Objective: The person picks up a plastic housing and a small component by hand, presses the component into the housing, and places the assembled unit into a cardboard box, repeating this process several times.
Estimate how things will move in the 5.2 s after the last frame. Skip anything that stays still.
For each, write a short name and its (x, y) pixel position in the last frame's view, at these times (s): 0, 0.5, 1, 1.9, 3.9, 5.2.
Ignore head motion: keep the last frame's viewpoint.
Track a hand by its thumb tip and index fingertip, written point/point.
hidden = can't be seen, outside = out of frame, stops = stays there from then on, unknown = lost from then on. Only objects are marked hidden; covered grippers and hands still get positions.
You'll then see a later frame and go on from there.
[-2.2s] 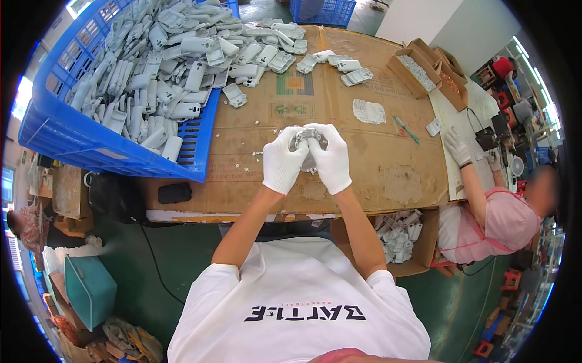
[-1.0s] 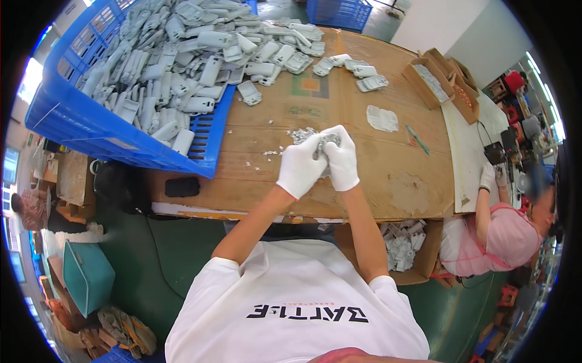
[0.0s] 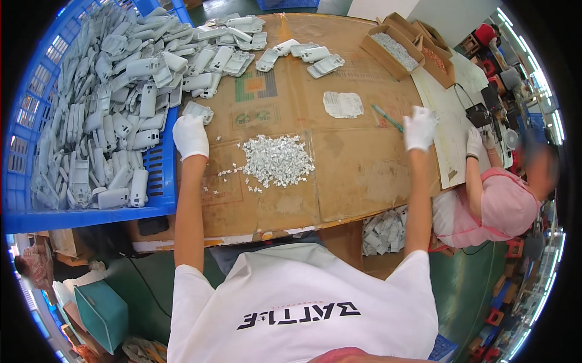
white plastic housing: (197, 113) (236, 117) (261, 135) (267, 159) (429, 127) (429, 129)
white plastic housing: (266, 60) (266, 60) (266, 60) (266, 60) (272, 56) (238, 134)
left hand: (198, 121)/(199, 123) (234, 109)/(238, 98) (259, 128)/(253, 109) (281, 150)/(277, 133) (274, 69)/(271, 65) (241, 133)/(240, 119)
right hand: (406, 117)/(413, 112) (311, 142)/(310, 140) (278, 130)/(278, 127) (281, 139)/(281, 121) (433, 118)/(438, 118) (326, 134)/(324, 133)

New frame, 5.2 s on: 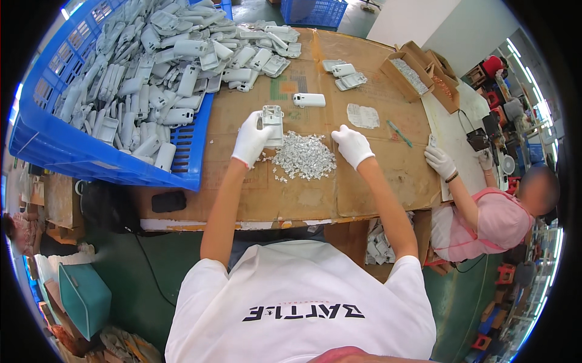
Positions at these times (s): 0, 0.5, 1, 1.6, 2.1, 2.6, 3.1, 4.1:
white plastic housing: (272, 125) (282, 150) (290, 151) (292, 162) (291, 158) (291, 160) (292, 156) (325, 139)
left hand: (269, 129)/(268, 117) (294, 154)/(285, 134) (292, 153)/(286, 139) (293, 163)/(290, 156) (288, 154)/(287, 147) (288, 156)/(288, 150) (292, 161)/(290, 146) (317, 143)/(317, 129)
right hand: (342, 140)/(340, 139) (294, 144)/(290, 139) (296, 140)/(298, 128) (297, 156)/(296, 142) (296, 152)/(297, 136) (294, 154)/(292, 152) (293, 154)/(286, 143) (329, 147)/(338, 131)

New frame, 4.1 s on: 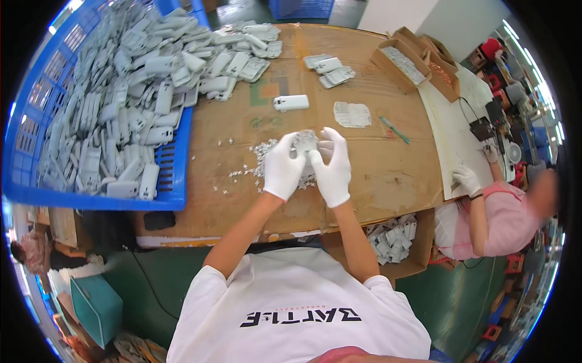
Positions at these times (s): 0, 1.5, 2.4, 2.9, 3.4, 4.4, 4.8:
white plastic housing: (306, 148) (429, 130) hidden hidden hidden hidden hidden
white plastic housing: (291, 103) (229, 160) (258, 175) (272, 181) (268, 178) (274, 188) (275, 185)
left hand: (301, 150)/(300, 134) (219, 163)/(225, 159) (261, 176)/(247, 148) (272, 180)/(266, 158) (278, 177)/(269, 164) (274, 182)/(271, 169) (273, 180)/(270, 167)
right hand: (314, 154)/(324, 135) (325, 153)/(329, 152) (331, 144)/(330, 143) (313, 151)/(313, 145) (280, 170)/(279, 166) (280, 178)/(274, 160) (281, 175)/(277, 162)

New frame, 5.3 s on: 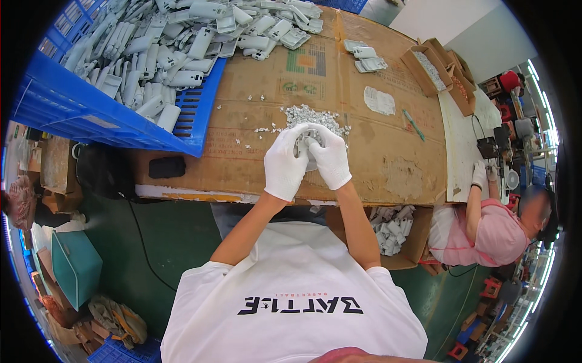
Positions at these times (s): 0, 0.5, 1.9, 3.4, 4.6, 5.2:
white plastic housing: (307, 145) (307, 141) (324, 125) (448, 125) hidden hidden
white plastic housing: (293, 37) (293, 37) (293, 37) (271, 48) (301, 131) (296, 159)
white plastic housing: (299, 41) (299, 41) (299, 41) (293, 63) (288, 66) (288, 66)
left hand: (303, 144)/(305, 127) (301, 144)/(304, 125) (313, 132)/(309, 109) (286, 57)/(275, 48) (302, 136)/(301, 113) (292, 155)/(294, 143)
right hand: (310, 141)/(305, 127) (305, 139)/(299, 127) (321, 160)/(320, 146) (335, 114)/(335, 116) (312, 117)/(314, 110) (299, 153)/(297, 139)

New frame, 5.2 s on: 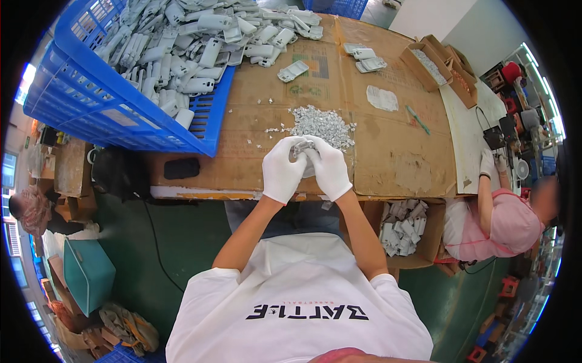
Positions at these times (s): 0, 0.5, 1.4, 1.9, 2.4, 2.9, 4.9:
white plastic housing: (305, 154) (305, 153) (319, 133) (320, 132) (335, 113) (437, 113) hidden
white plastic housing: (293, 71) (293, 71) (293, 71) (293, 71) (293, 71) (293, 69) (321, 179)
left hand: (301, 153)/(302, 141) (301, 152)/(302, 143) (314, 139)/(318, 120) (317, 140)/(321, 121) (330, 120)/(325, 102) (288, 78)/(289, 78) (318, 183)/(320, 167)
right hand: (308, 151)/(305, 138) (309, 152)/(305, 140) (321, 132)/(317, 122) (321, 133)/(315, 125) (331, 148)/(337, 124) (428, 115)/(433, 115) (324, 175)/(329, 162)

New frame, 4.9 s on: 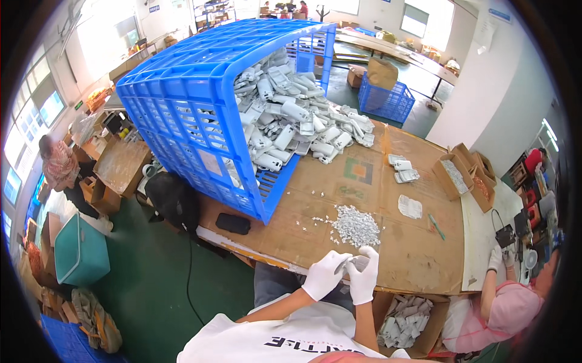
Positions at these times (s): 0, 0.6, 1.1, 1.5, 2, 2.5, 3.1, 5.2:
white plastic housing: (348, 263) (344, 274) (348, 276) (348, 263) (347, 266) (453, 221) (461, 234) hidden
white plastic housing: (407, 175) (407, 175) (407, 175) (407, 175) (407, 175) (407, 175) (408, 173) (324, 245)
left hand: (343, 267)/(348, 255) (341, 273)/(344, 266) (344, 278)/(350, 266) (341, 267)/(345, 254) (342, 271)/(347, 259) (329, 240)/(333, 225) (292, 237)/(296, 233) (329, 253)/(329, 243)
right hand: (349, 262)/(356, 252) (346, 275)/(348, 259) (351, 274)/(351, 261) (346, 263)/(346, 253) (346, 267)/(346, 266) (452, 221)/(455, 220) (393, 183)/(400, 180) (351, 251)/(350, 247)

